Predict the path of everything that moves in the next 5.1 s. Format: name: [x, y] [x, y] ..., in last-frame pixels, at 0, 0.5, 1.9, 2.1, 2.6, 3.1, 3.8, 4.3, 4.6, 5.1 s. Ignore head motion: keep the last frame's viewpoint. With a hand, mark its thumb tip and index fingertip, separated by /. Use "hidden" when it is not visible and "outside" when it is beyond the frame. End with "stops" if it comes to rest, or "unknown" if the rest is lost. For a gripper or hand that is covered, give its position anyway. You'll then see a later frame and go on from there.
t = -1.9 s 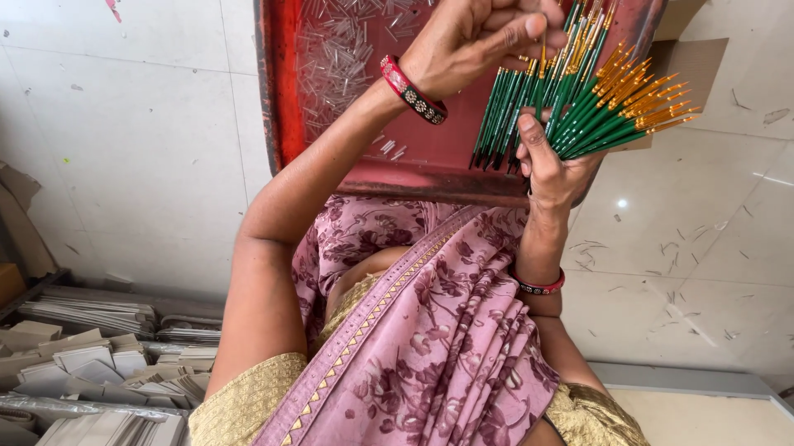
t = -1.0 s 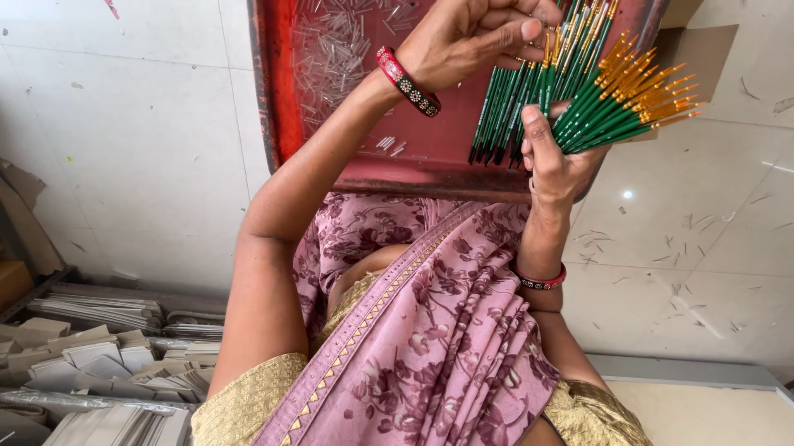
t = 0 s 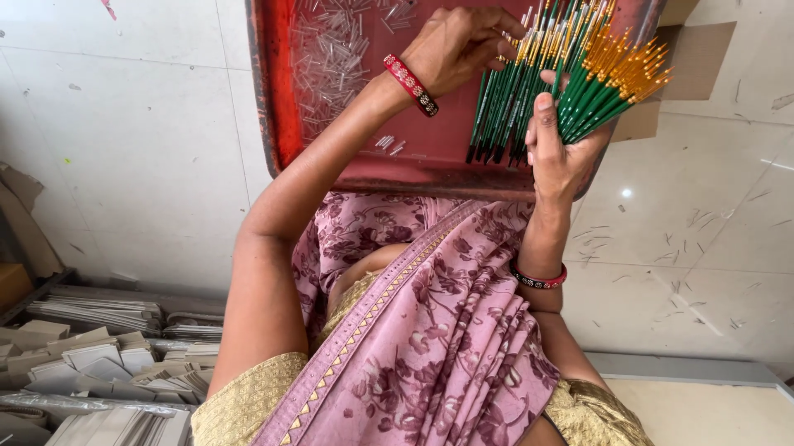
bunch of green paintbrushes: [598, 97] [597, 112] [497, 113] [500, 107] [539, 96] [610, 73] [603, 113] [591, 96] [601, 102] [596, 110]
left hand: [506, 38]/[514, 25] [522, 16]/[546, 5] [406, 5]/[404, 0] [395, 10]/[397, 17] [391, 38]/[394, 39] [449, 44]/[448, 24] outside [506, 35]/[501, 14] [529, 18]/[539, 9] [541, 20]/[543, 16]
right hand: [543, 92]/[549, 84] [526, 118]/[539, 118] [474, 129]/[465, 136] [467, 130]/[458, 136] [500, 111]/[488, 120] [563, 83]/[574, 63] [523, 115]/[538, 116] [544, 91]/[555, 80] [533, 103]/[548, 104] [522, 107]/[541, 119]

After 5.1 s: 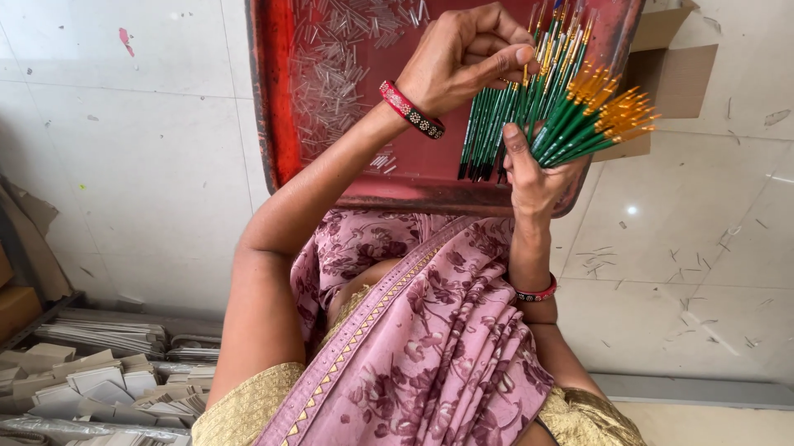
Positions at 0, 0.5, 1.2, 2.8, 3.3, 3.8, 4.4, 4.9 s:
bunch of green paintbrushes: [581, 128] [586, 110] [586, 126] [554, 115] [517, 114] [553, 109] [581, 122] [574, 126]
left hand: [523, 48]/[525, 43] [498, 61]/[508, 45] [518, 40]/[529, 37] unknown
right hand: [510, 127]/[529, 137] [538, 107]/[538, 101] [520, 131]/[524, 130] [520, 119]/[515, 119] [481, 129]/[475, 129] [514, 117]/[501, 111] [523, 126]/[531, 120] [516, 130]/[521, 126]

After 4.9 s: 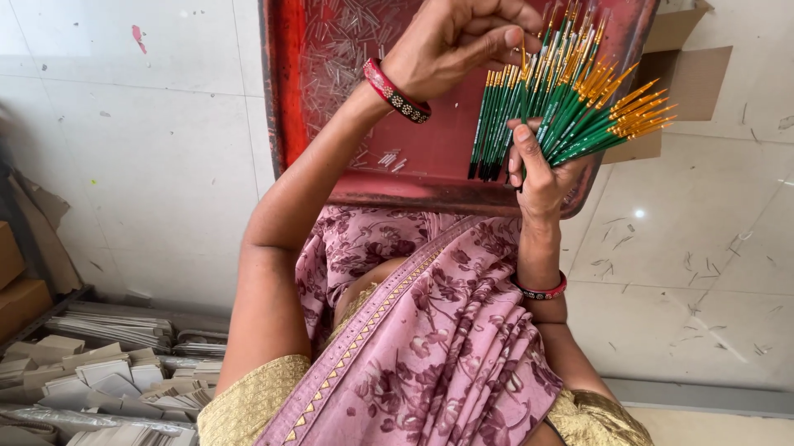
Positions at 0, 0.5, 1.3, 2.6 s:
bunch of green paintbrushes: [586, 124] [576, 125] [587, 119] [522, 105]
left hand: [515, 36]/[531, 22] [516, 43]/[525, 38] [509, 29]/[535, 18] outside
right hand: [525, 128]/[531, 123] [518, 123]/[522, 118] [520, 130]/[536, 116] [480, 113]/[475, 114]

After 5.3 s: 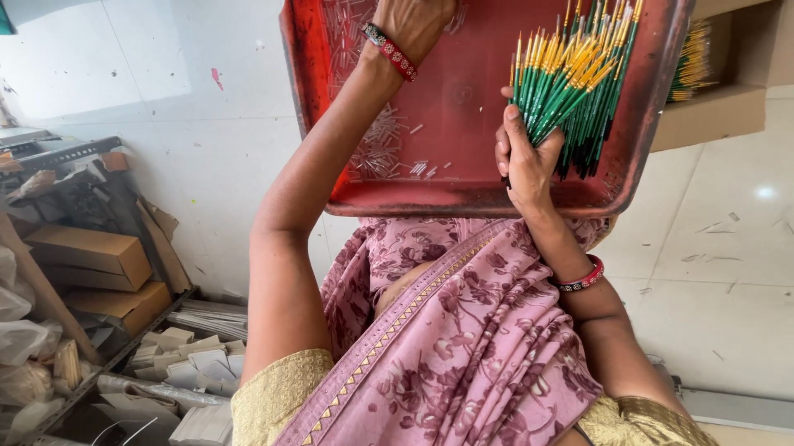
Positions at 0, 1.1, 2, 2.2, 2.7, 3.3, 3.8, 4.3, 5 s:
bunch of green paintbrushes: [552, 97] [588, 118] [589, 120] [581, 118] [582, 98] [585, 114] [579, 96] [587, 115] [571, 101]
single green paintbrush: hidden [499, 105] [436, 125] stops
left hand: outside/[421, 12] [503, 48]/[520, 37] [493, 26]/[520, 15] [509, 49]/[519, 42] [498, 60]/[497, 47] [501, 47]/[521, 41] [494, 75]/[486, 58] [489, 40]/[521, 26] [498, 71]/[495, 47]
right hand: [507, 109]/[501, 100] [518, 125]/[526, 123] [519, 129]/[535, 116] [515, 122]/[526, 113] [531, 104]/[533, 93] [519, 123]/[525, 124] [529, 103]/[530, 89] [515, 126]/[520, 120] [528, 101]/[531, 94]

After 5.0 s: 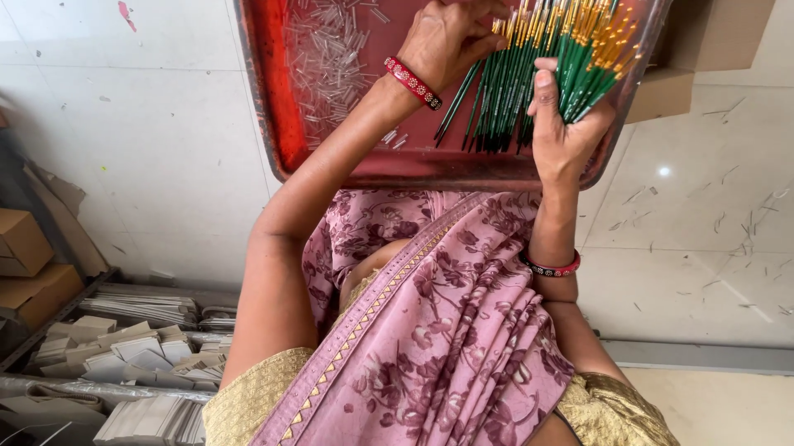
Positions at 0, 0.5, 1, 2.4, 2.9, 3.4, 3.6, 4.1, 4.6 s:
bunch of green paintbrushes: [587, 77] [593, 89] [559, 85] [574, 75] [518, 77] [524, 74] [522, 79] [609, 70] [614, 98]
left hand: [502, 37]/[501, 9] [501, 2]/[527, 2] [519, 24]/[513, 28] [388, 85]/[377, 79] unknown
right hand: [542, 74]/[543, 66] [526, 97]/[531, 95] [518, 87]/[514, 79] [532, 83]/[515, 85] [483, 93]/[470, 103] [492, 87]/[476, 96] [485, 97]/[472, 103] [553, 81]/[539, 74] [535, 106]/[557, 101]

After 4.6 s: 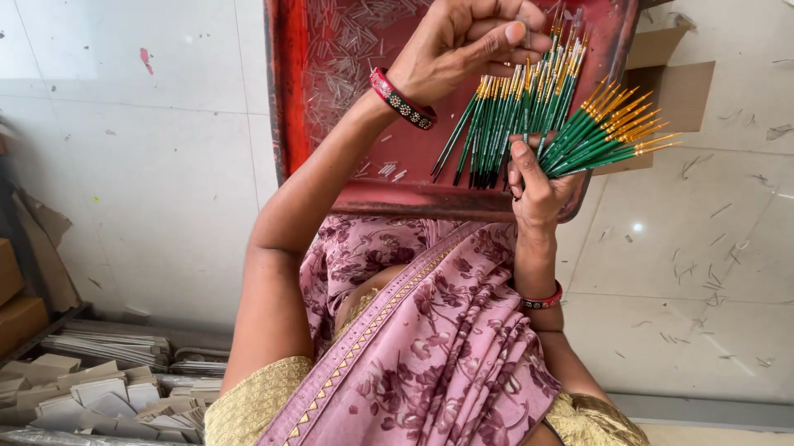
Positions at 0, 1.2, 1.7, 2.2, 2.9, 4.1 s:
bunch of green paintbrushes: [587, 140] [586, 136] [570, 109] [587, 130] [572, 116] [587, 115]
left hand: [514, 31]/[537, 22] [527, 57]/[539, 53] [505, 75]/[504, 59] [511, 43]/[533, 41] [497, 84]/[497, 62] [505, 51]/[490, 47]
right hand: [521, 144]/[540, 141] [531, 136]/[531, 138] [538, 120]/[535, 108] [526, 140]/[538, 136] [540, 123]/[534, 111] [563, 121]/[573, 109]

